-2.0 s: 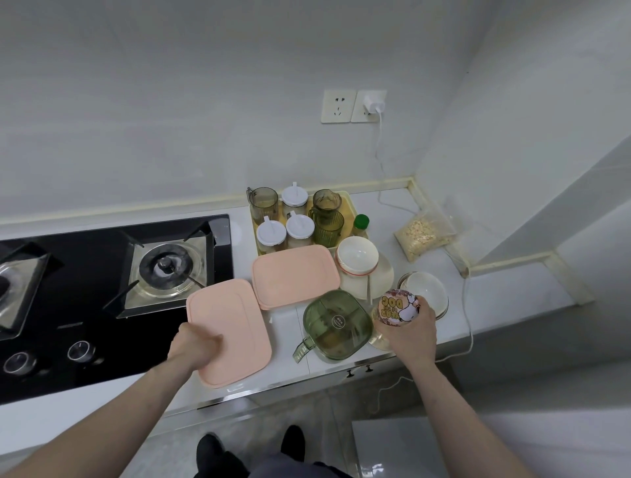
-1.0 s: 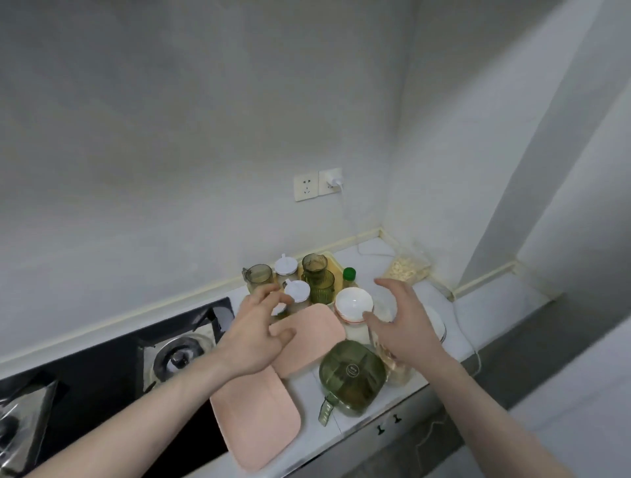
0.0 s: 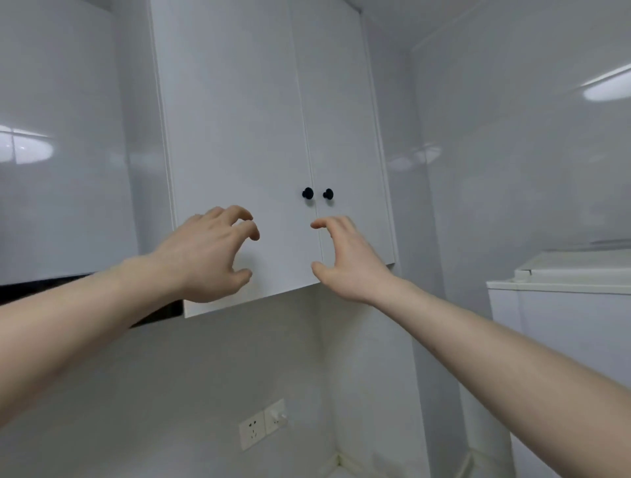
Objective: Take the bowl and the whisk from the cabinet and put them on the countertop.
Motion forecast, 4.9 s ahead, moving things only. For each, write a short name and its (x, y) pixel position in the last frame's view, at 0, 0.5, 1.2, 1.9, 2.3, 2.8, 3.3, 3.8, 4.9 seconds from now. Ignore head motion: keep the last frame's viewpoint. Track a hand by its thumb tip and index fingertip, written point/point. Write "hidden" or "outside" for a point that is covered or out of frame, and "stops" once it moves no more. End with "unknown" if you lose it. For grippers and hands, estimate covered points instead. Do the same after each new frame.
white cabinet door with black knob: (237, 138) (237, 138) (231, 119) (269, 93) (262, 49) outside (219, 55) stops
white floral bowl: hidden hidden hidden hidden hidden (242, 262) (242, 262) (242, 262) (260, 252)
left hand: (253, 267)/(259, 235) (296, 223)/(294, 185) (307, 214)/(311, 196) (356, 191)/(356, 168) (359, 133)/(325, 129) (310, 115)/(270, 37) (326, 209)/(313, 182) (270, 274)/(257, 251) (249, 273)/(243, 256)
right hand: (318, 262)/(315, 226) (353, 224)/(348, 191) (329, 243)/(348, 222) (365, 181)/(357, 179) (363, 200)/(355, 195) (341, 223)/(332, 206) (337, 234)/(329, 215) (298, 258)/(292, 240) (282, 273)/(273, 269)

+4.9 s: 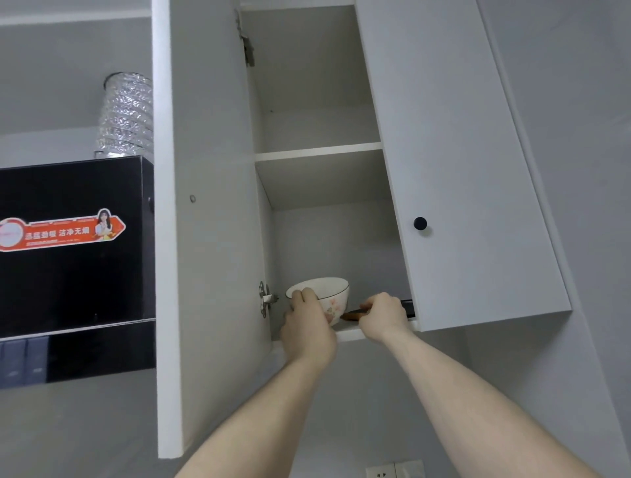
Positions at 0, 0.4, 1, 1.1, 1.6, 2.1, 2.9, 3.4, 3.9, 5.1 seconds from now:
white floral bowl: (319, 300) (337, 322) outside outside outside hidden hidden hidden hidden outside
whisk with orange handle: (351, 315) (382, 301) outside outside outside hidden outside outside outside outside
left hand: (317, 319)/(312, 302) (337, 342)/(328, 331) outside outside unknown
right hand: (367, 319)/(361, 312) (393, 299)/(391, 290) (391, 421)/(385, 395) outside/(329, 450) outside outside outside outside outside outside

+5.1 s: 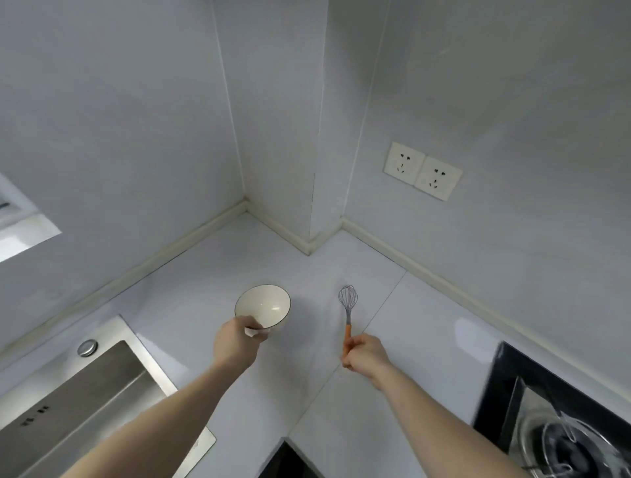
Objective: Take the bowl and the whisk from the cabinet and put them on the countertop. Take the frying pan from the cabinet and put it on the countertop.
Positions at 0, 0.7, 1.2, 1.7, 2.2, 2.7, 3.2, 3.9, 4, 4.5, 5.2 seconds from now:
white floral bowl: (263, 307) (268, 279) (266, 278) (266, 278) (266, 278) hidden hidden hidden hidden hidden hidden
whisk with orange handle: (348, 321) (325, 297) (311, 296) (311, 296) (311, 296) hidden hidden hidden hidden hidden hidden
left hand: (265, 333)/(262, 333) (267, 299)/(267, 297) (242, 349)/(247, 328) (320, 341)/(330, 325) outside unknown
right hand: (345, 365)/(343, 349) (313, 342)/(322, 319) (315, 369)/(322, 343) (365, 384)/(377, 349) outside unknown

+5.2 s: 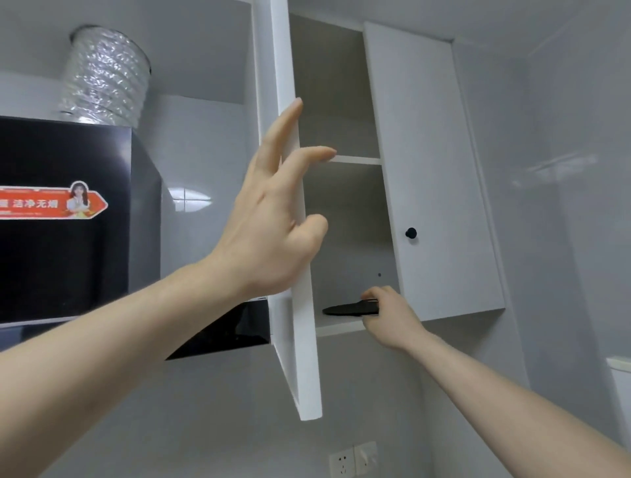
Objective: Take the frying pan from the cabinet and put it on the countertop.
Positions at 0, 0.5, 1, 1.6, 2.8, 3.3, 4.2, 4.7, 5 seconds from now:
white cabinet door with black knob: (285, 177) (292, 169) (297, 168) (307, 159) (331, 127) (302, 74) (381, 137) (376, 180) (380, 206)
flat black two-handled frying pan: (361, 309) (353, 307) (363, 302) (362, 295) (361, 258) (435, 290) outside outside outside
left hand: (305, 219)/(333, 157) (302, 222)/(336, 190) (296, 222)/(327, 197) (297, 224)/(327, 201) (298, 222)/(335, 206) (306, 275)/(336, 227) (404, 331)/(411, 274) (345, 339)/(360, 302) (341, 339)/(356, 304)
right hand: (369, 316)/(361, 298) (357, 311)/(367, 305) (373, 294)/(362, 296) (348, 282)/(345, 281) (346, 194)/(345, 191) (408, 182)/(410, 189) (484, 467)/(494, 477) (460, 435)/(468, 441) (422, 432)/(427, 437)

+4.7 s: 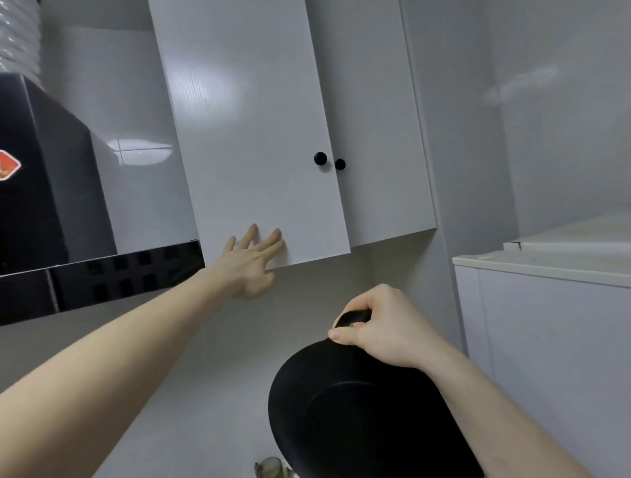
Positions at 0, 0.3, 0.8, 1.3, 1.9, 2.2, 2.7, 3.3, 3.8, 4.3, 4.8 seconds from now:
white cabinet door with black knob: (251, 113) (264, 141) (276, 205) (276, 205) hidden hidden hidden hidden hidden hidden hidden
flat black two-handled frying pan: (375, 419) (343, 409) outside outside hidden outside outside hidden hidden outside outside
left hand: (265, 270)/(282, 236) (264, 270)/(282, 239) (191, 404)/(216, 388) outside unknown
right hand: (332, 331)/(338, 334) (309, 333)/(313, 336) (272, 393)/(276, 398) outside outside outside outside outside outside outside outside

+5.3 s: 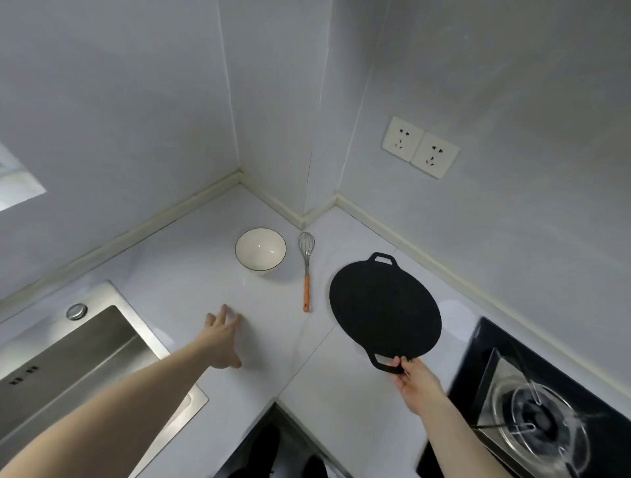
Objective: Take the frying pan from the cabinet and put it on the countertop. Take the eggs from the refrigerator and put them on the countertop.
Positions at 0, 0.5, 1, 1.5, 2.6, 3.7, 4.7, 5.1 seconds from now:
flat black two-handled frying pan: (385, 309) (369, 299) (365, 292) (365, 293) (457, 422) hidden hidden hidden
left hand: (242, 366)/(237, 313) (244, 366)/(244, 303) (244, 365)/(245, 302) (245, 364)/(246, 301) outside unknown
right hand: (400, 363)/(397, 352) (383, 357)/(385, 356) (369, 345)/(376, 348) (368, 339)/(375, 345) outside unknown

